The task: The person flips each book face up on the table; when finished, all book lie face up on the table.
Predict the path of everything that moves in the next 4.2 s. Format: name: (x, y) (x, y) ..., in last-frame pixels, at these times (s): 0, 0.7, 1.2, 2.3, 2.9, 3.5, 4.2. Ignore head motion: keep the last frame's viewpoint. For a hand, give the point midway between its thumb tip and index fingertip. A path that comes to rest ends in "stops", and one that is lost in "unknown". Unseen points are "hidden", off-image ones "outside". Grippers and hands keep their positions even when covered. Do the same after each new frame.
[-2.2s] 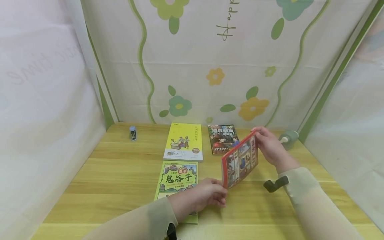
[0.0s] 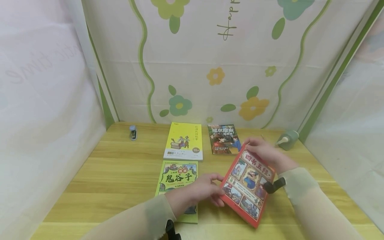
red illustrated book: (248, 185) (246, 188) (241, 182) (237, 178) (237, 182) stops
left hand: (227, 190) (228, 195) (223, 191) (222, 189) (222, 197) (224, 201) (222, 197)
right hand: (245, 148) (240, 150) (247, 156) (254, 158) (249, 158) (246, 161) (246, 161)

